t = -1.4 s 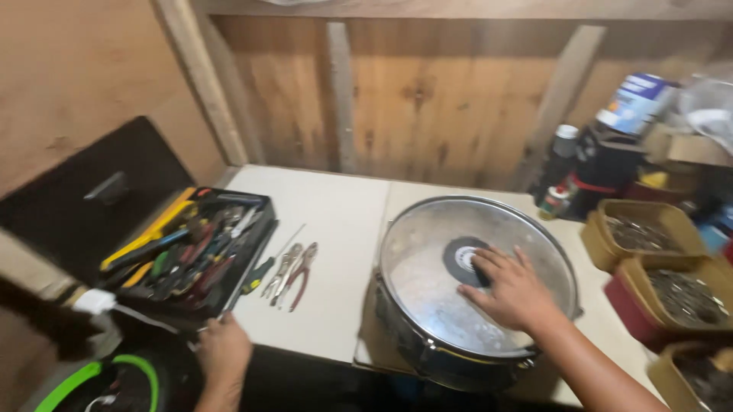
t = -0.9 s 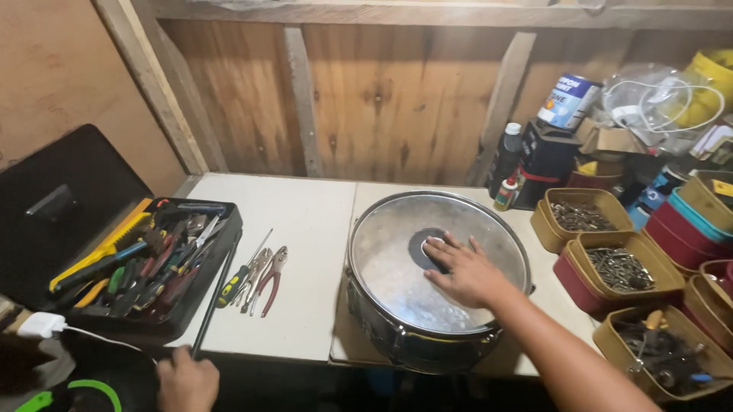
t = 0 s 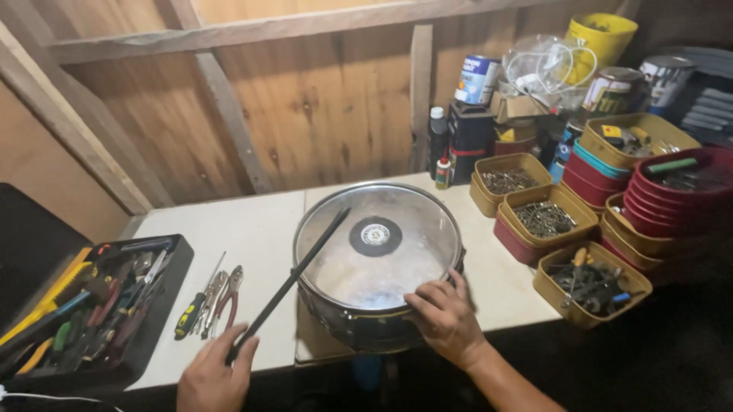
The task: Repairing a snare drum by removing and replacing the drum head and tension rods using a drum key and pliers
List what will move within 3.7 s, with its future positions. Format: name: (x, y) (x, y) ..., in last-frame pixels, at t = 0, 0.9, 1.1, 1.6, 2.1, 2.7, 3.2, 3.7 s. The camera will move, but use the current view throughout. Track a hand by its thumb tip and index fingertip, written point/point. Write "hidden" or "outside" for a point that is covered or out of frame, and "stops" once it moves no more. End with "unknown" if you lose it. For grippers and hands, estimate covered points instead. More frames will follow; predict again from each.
black drumstick: (286, 286) (307, 203) (300, 208) (301, 215) (296, 203) (278, 231) (289, 203) (220, 285)
chrome snare drum: (377, 263) (388, 260) (388, 258) (389, 257) (388, 259) (389, 259) (390, 257) (393, 242)
left hand: (256, 342)/(246, 326) (282, 235)/(276, 223) (276, 230)/(271, 224) (265, 242)/(269, 240) (266, 235)/(262, 222) (256, 247)/(258, 239) (262, 243)/(255, 230) (207, 341)/(201, 319)
right hand: (404, 312)/(408, 297) (418, 269)/(427, 264) (419, 268)/(433, 266) (420, 267)/(436, 265) (422, 269)/(440, 268) (422, 269)/(441, 268) (423, 271)/(442, 270) (418, 286)/(430, 279)

